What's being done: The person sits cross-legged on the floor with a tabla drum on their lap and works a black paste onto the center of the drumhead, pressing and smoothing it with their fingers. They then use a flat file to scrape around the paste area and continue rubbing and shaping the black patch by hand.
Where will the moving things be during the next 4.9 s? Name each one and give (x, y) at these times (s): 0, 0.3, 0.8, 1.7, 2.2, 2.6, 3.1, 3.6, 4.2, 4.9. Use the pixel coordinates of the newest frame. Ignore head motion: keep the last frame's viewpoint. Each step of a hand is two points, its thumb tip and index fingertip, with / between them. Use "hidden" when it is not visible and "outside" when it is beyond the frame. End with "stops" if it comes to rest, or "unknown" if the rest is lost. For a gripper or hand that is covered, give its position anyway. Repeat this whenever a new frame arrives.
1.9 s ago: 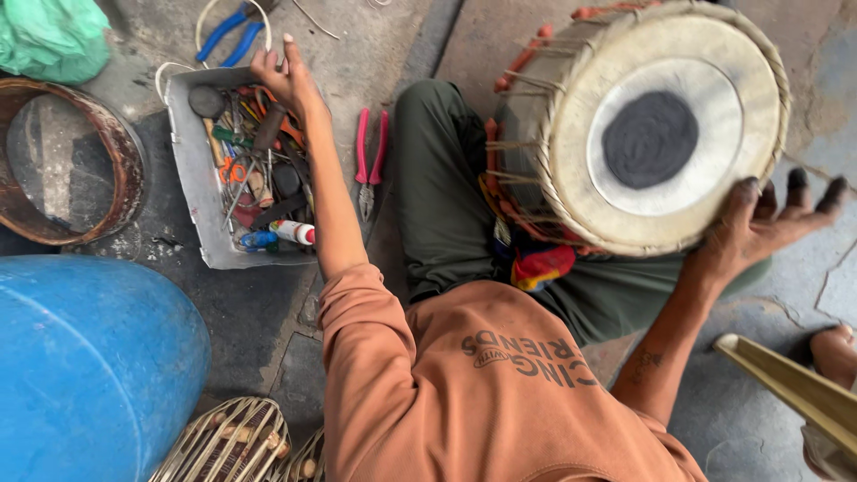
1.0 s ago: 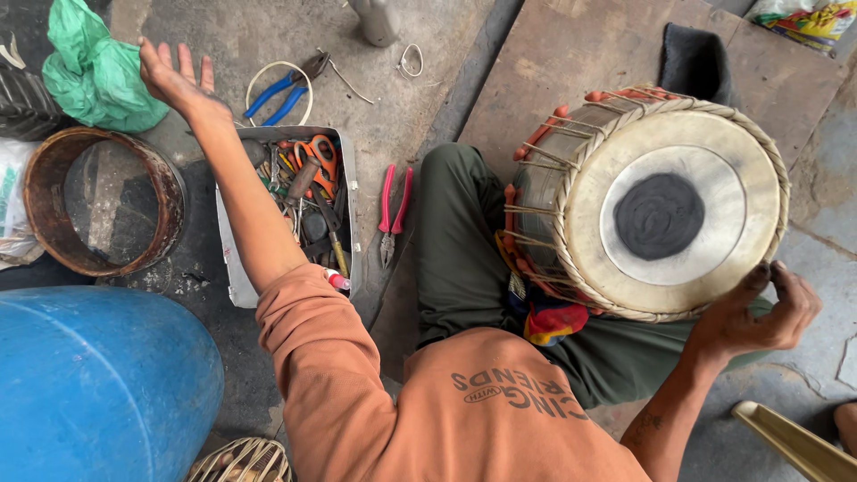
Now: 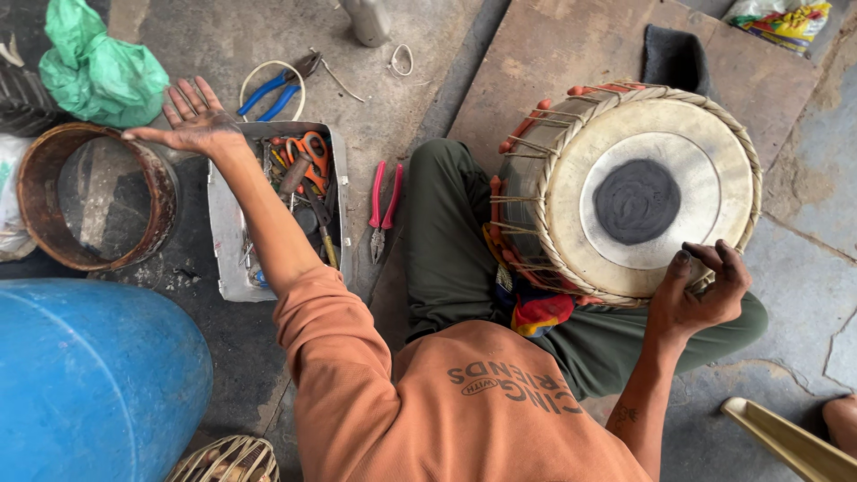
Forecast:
flat metal scraping blade: hidden (246, 198) (485, 269) (571, 325) (630, 318) (605, 324) (638, 313) (626, 185) (601, 208) (619, 177)
left hand: (103, 128)/(146, 86) (126, 109)/(134, 47) (473, 221)/(479, 205) (542, 332)/(544, 313) (589, 333)/(594, 307) (586, 330)/(596, 318) (597, 326)/(605, 290) (570, 199)/(585, 177) (559, 211)/(581, 194) (580, 184)/(593, 172)
right hand: (687, 253)/(719, 251) (690, 250)/(720, 244) (683, 260)/(716, 257) (579, 336)/(594, 294) (651, 331)/(692, 309) (628, 332)/(650, 320) (709, 336)/(725, 316) (694, 230)/(700, 228) (656, 258)/(657, 224) (673, 234)/(666, 199)

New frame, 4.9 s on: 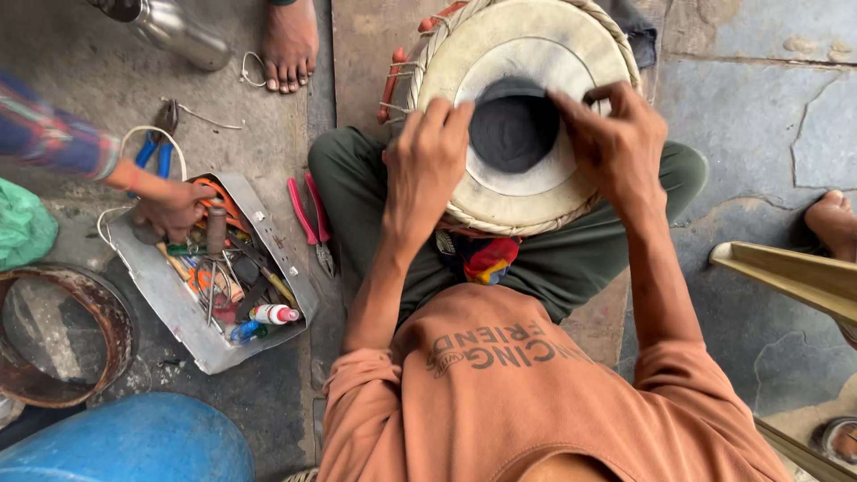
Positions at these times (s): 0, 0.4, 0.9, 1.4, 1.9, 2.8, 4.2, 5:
flat metal scraping blade: (512, 88) (508, 169) (505, 158) (496, 106) (509, 125) (569, 117) (650, 136) (565, 134)
lump of black paste: hidden hidden hidden hidden hidden (571, 190) (647, 176) (771, 103)
left hand: (464, 120)/(469, 103) (453, 189)/(465, 165) (453, 194)/(472, 163) (446, 166)/(461, 128) (452, 186)/(473, 146) (517, 210)/(508, 194) (571, 231)/(561, 235) (517, 210)/(498, 220)
right hand: (580, 125)/(554, 96) (575, 183)/(546, 162) (568, 177)/(536, 151) (556, 126)/(522, 108) (570, 139)/(543, 128) (554, 200)/(547, 182) (608, 179)/(602, 178) (709, 120)/(706, 106)

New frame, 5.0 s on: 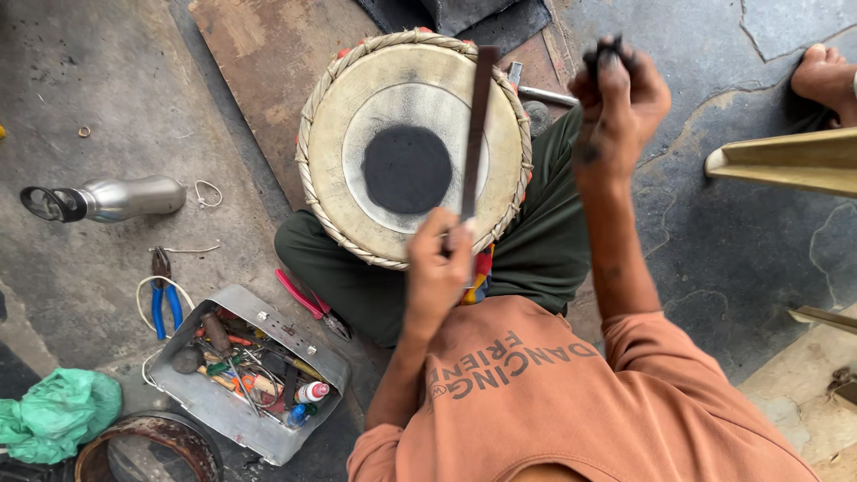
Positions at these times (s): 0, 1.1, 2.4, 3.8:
flat metal scraping blade: (475, 137) (322, 184) (320, 201) (346, 167)
dark gray cloth: (469, 16) (469, 16) hidden outside
lump of black paste: (607, 56) (511, 4) outside hidden
left hand: (465, 224)/(450, 242) (363, 241)/(354, 271) (362, 248)/(355, 276) (381, 220)/(378, 249)
right hand: (606, 60)/(600, 47) (501, 10)/outside unknown

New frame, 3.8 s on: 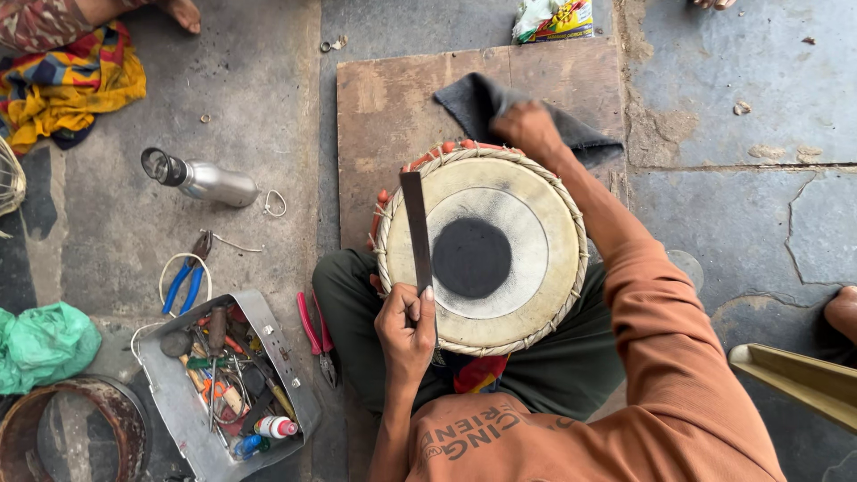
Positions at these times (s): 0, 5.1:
right hand: (500, 132)/(488, 118) (514, 312)/(491, 272)

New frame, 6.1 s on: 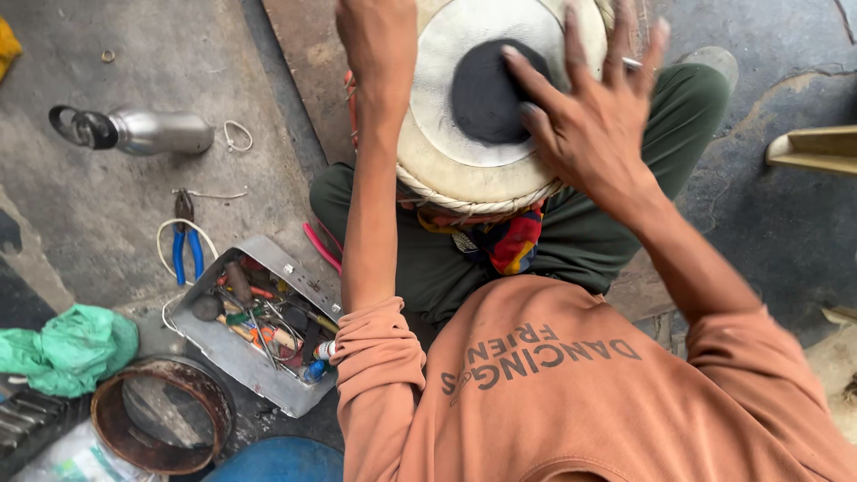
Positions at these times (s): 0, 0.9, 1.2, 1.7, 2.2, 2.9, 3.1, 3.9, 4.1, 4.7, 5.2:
tabla drum: (493, 94) (491, 89) (491, 88) (495, 87) (492, 91) (492, 130) (494, 129) (485, 123) (486, 125) (495, 123) (496, 121)
right hand: (524, 117)/(506, 65) (515, 108)/(496, 62) (496, 126)/(476, 84) (505, 110)/(490, 65) (518, 116)/(508, 58) (559, 275)/(592, 203) (551, 254)/(553, 199) (502, 185)/(490, 138) (512, 200)/(504, 154) (501, 182)/(484, 142) (499, 186)/(485, 142)

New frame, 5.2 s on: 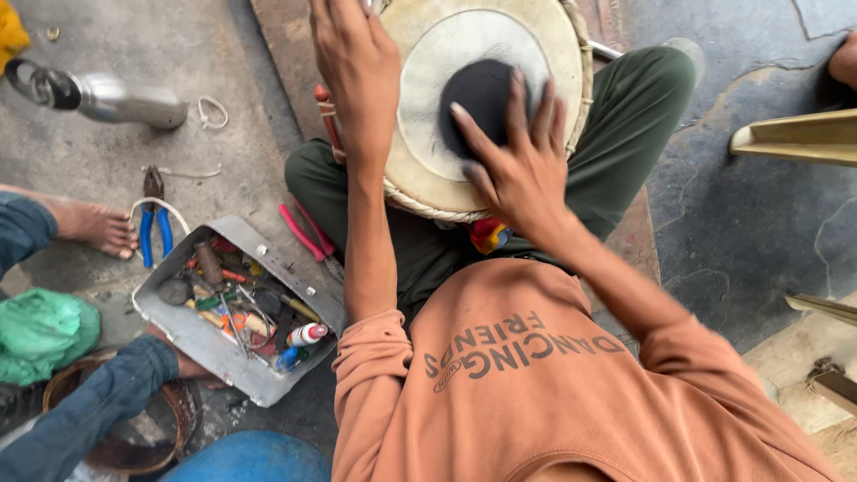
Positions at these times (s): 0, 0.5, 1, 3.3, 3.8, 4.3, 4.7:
tabla drum: (477, 99) (481, 108) (481, 105) (448, 68) (447, 63) (446, 57) (440, 55)
left hand: (362, 1)/outside (364, 14)/(354, 7) (360, 10)/(353, 3) outside unknown
right hand: (479, 168)/(466, 121) (495, 176)/(482, 126) (486, 163)/(473, 117) (481, 83)/(464, 33) (478, 107)/(466, 59) (483, 128)/(485, 68) (550, 115)/(502, 51)

